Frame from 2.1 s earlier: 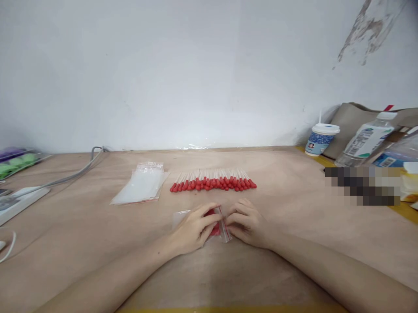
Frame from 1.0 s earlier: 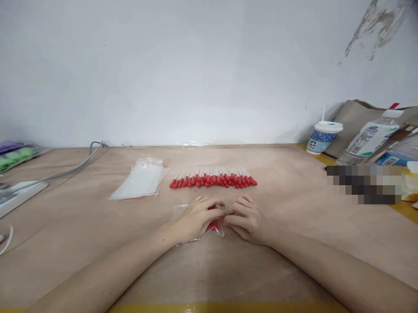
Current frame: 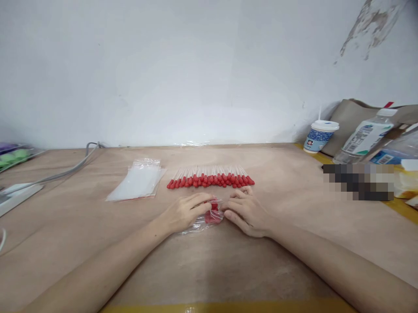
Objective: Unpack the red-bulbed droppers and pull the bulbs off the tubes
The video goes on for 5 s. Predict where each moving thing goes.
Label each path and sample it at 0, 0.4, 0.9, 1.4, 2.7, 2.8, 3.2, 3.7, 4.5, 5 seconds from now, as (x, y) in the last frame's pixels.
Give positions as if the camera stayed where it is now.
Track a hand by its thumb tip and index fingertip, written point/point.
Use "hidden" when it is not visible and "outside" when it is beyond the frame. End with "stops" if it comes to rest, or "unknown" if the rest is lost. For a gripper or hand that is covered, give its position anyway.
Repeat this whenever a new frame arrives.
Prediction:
clear zip bag: (205, 217) (209, 214) stops
red-bulbed dropper: hidden hidden (221, 207) (236, 194) (239, 175) (240, 176) hidden hidden hidden hidden
bunch of red-bulbed droppers: (210, 215) (209, 213) (209, 213) (211, 212) (211, 212) (211, 212) (212, 213) (213, 214) (225, 207) (235, 164)
left hand: (203, 209)/(215, 208) (206, 222)/(210, 200) (208, 218)/(212, 200) (208, 217)/(211, 201) (207, 218)/(211, 201) (207, 218)/(211, 200) (208, 220)/(212, 201) (208, 218)/(213, 202) (207, 218)/(212, 202) (199, 203)/(201, 202)
right hand: (227, 213)/(223, 211) (221, 217)/(224, 212) (218, 215)/(217, 207) (240, 195)/(239, 191) (235, 178)/(231, 168) (238, 181)/(234, 172) (228, 213)/(223, 211) (221, 223)/(222, 217) (229, 205)/(229, 204) (243, 163)/(244, 162)

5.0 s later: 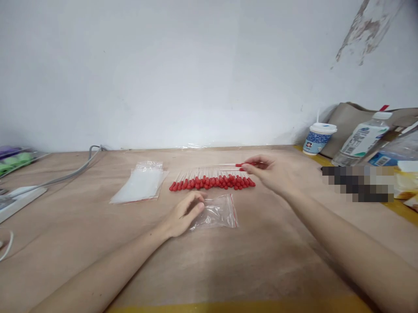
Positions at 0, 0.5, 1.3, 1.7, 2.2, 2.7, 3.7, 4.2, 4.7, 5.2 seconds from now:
clear zip bag: (213, 213) (213, 213) (213, 213) (213, 213) (213, 213) (214, 215) (147, 168) (143, 180) stops
bunch of red-bulbed droppers: (236, 166) (202, 178) (204, 178) hidden hidden hidden hidden hidden hidden hidden
red-bulbed dropper: hidden hidden (198, 176) (189, 169) (179, 183) (177, 182) (177, 182) hidden hidden hidden
red dropper bulb: hidden hidden hidden hidden hidden (172, 188) (172, 188) (173, 187) (179, 176) (208, 209)
clear dropper tube: hidden hidden hidden hidden hidden hidden hidden hidden (188, 166) (222, 209)
left hand: (202, 205)/(204, 204) (191, 191)/(187, 177) (209, 184)/(210, 178) (192, 173)/(194, 170) (188, 189)/(187, 179) (213, 232)/(224, 207) (145, 167)/(135, 169) (174, 178)/(173, 176) (178, 181)/(178, 180) (204, 212)/(204, 213)
right hand: (244, 165)/(246, 164) (201, 179)/(198, 176) (241, 209)/(239, 207) (241, 210)/(237, 208) (240, 211)/(237, 208) (238, 241)/(220, 216) (241, 225)/(227, 207) (239, 225)/(227, 209) (239, 224)/(227, 206) (232, 217)/(224, 201)

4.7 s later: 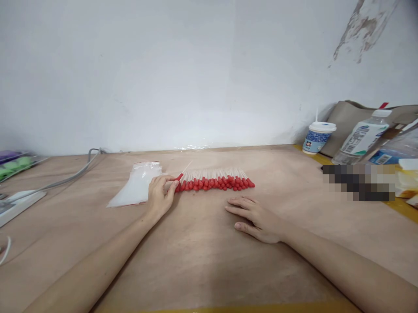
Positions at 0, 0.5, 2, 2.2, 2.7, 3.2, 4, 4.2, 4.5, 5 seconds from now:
red dropper bulb: (178, 178) (207, 211) (213, 214) (213, 214) (195, 208) (178, 202) (180, 203) stops
clear dropper tube: (187, 168) (221, 211) (220, 213) (220, 213) (222, 210) (233, 196) stops
red dropper bulb: hidden hidden hidden hidden hidden hidden hidden (188, 184) (185, 182) (198, 205)
left hand: (177, 183)/(177, 182) (203, 214)/(203, 215) (215, 216)/(221, 215) (214, 216)/(221, 214) (206, 214)/(213, 214) (185, 200)/(184, 194) (193, 189)/(186, 187) (198, 183)/(191, 183) (193, 178)/(190, 184) (194, 207)/(193, 206)
right hand: (238, 226)/(226, 208) (231, 219)/(223, 202) (225, 216)/(218, 215) (226, 217)/(221, 218) (233, 214)/(223, 211) (239, 200)/(235, 200) (230, 216)/(229, 206) (233, 218)/(229, 213) (233, 218)/(230, 216) (235, 214)/(231, 199)

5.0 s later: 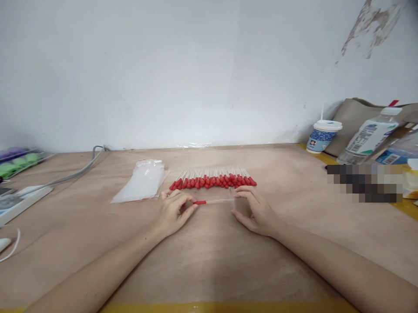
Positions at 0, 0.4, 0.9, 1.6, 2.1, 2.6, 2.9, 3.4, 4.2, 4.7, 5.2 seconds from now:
red dropper bulb: (199, 203) (212, 210) (214, 212) (214, 217) (214, 222) (212, 224) (211, 225) (196, 210) (179, 198) stops
clear dropper tube: (216, 202) (224, 211) (220, 212) (220, 216) (220, 220) (220, 222) (220, 223) (228, 205) (234, 195) stops
red dropper bulb: hidden hidden hidden hidden hidden hidden hidden (172, 187) (172, 187) (171, 184) (207, 203)
clear dropper tube: hidden hidden hidden hidden hidden hidden hidden hidden hidden (179, 175) (222, 202)
left hand: (195, 205)/(194, 204) (208, 212)/(209, 208) (215, 216)/(222, 206) (215, 219)/(221, 219) (214, 223)/(220, 225) (212, 225)/(220, 229) (211, 226)/(219, 228) (194, 210)/(200, 211) (176, 187)/(173, 187) (176, 182)/(173, 185) (202, 205)/(202, 204)
right hand: (237, 212)/(233, 197) (227, 216)/(220, 210) (224, 216)/(217, 209) (226, 218)/(219, 218) (226, 224)/(221, 223) (228, 226)/(222, 223) (229, 226)/(224, 222) (240, 211)/(233, 206) (237, 203)/(237, 199) (234, 206)/(233, 195) (234, 213)/(229, 190)

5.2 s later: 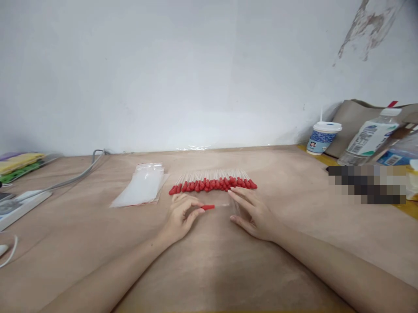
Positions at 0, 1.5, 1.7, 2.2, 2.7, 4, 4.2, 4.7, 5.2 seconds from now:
red dropper bulb: (207, 207) (213, 224) (212, 225) (168, 196) (173, 201) stops
clear dropper tube: (223, 205) (221, 223) (221, 225) (240, 196) (235, 200) hidden hidden hidden hidden
red dropper bulb: (172, 191) (172, 191) (172, 191) (172, 191) (172, 189) (213, 216) (213, 217) (217, 220) (217, 223)
clear dropper tube: hidden (178, 179) (178, 179) (178, 179) (179, 179) (228, 216) (227, 217) (223, 220) (223, 223)
left hand: (202, 209)/(202, 208) (213, 227)/(221, 225) (211, 227)/(218, 227) (177, 193)/(171, 191) (177, 189)/(174, 190) (208, 217)/(212, 215) (215, 225)/(219, 205) (219, 225)/(225, 216) (219, 226)/(223, 224)
right hand: (234, 217)/(229, 193) (229, 226)/(223, 226) (232, 226)/(224, 224) (247, 199)/(244, 197) (239, 206)/(239, 203) (233, 221)/(224, 211) (232, 222)/(223, 214) (227, 224)/(219, 217) (230, 226)/(224, 227)

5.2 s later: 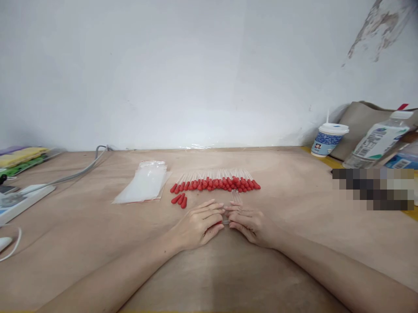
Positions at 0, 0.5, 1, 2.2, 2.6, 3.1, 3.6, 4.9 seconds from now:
red dropper bulb: (220, 223) (219, 224) (217, 225) (168, 194) (172, 196) stops
clear dropper tube: (227, 223) (227, 224) (227, 224) (231, 198) stops
red-bulbed dropper: (177, 183) (177, 183) (177, 183) (177, 183) (177, 183) (176, 184) (214, 200) (226, 220)
left hand: (222, 226)/(226, 224) (219, 228)/(224, 227) (216, 228)/(223, 226) (180, 189)/(171, 189) (172, 185)/(171, 191) (174, 184)/(169, 189) (201, 200)/(200, 201) (221, 222)/(227, 219)
right hand: (233, 226)/(227, 227) (234, 228)/(228, 229) (235, 228)/(232, 228) (237, 203)/(234, 205) (227, 212)/(229, 207) (228, 213)/(226, 206) (239, 214)/(236, 189) (232, 224)/(225, 222)

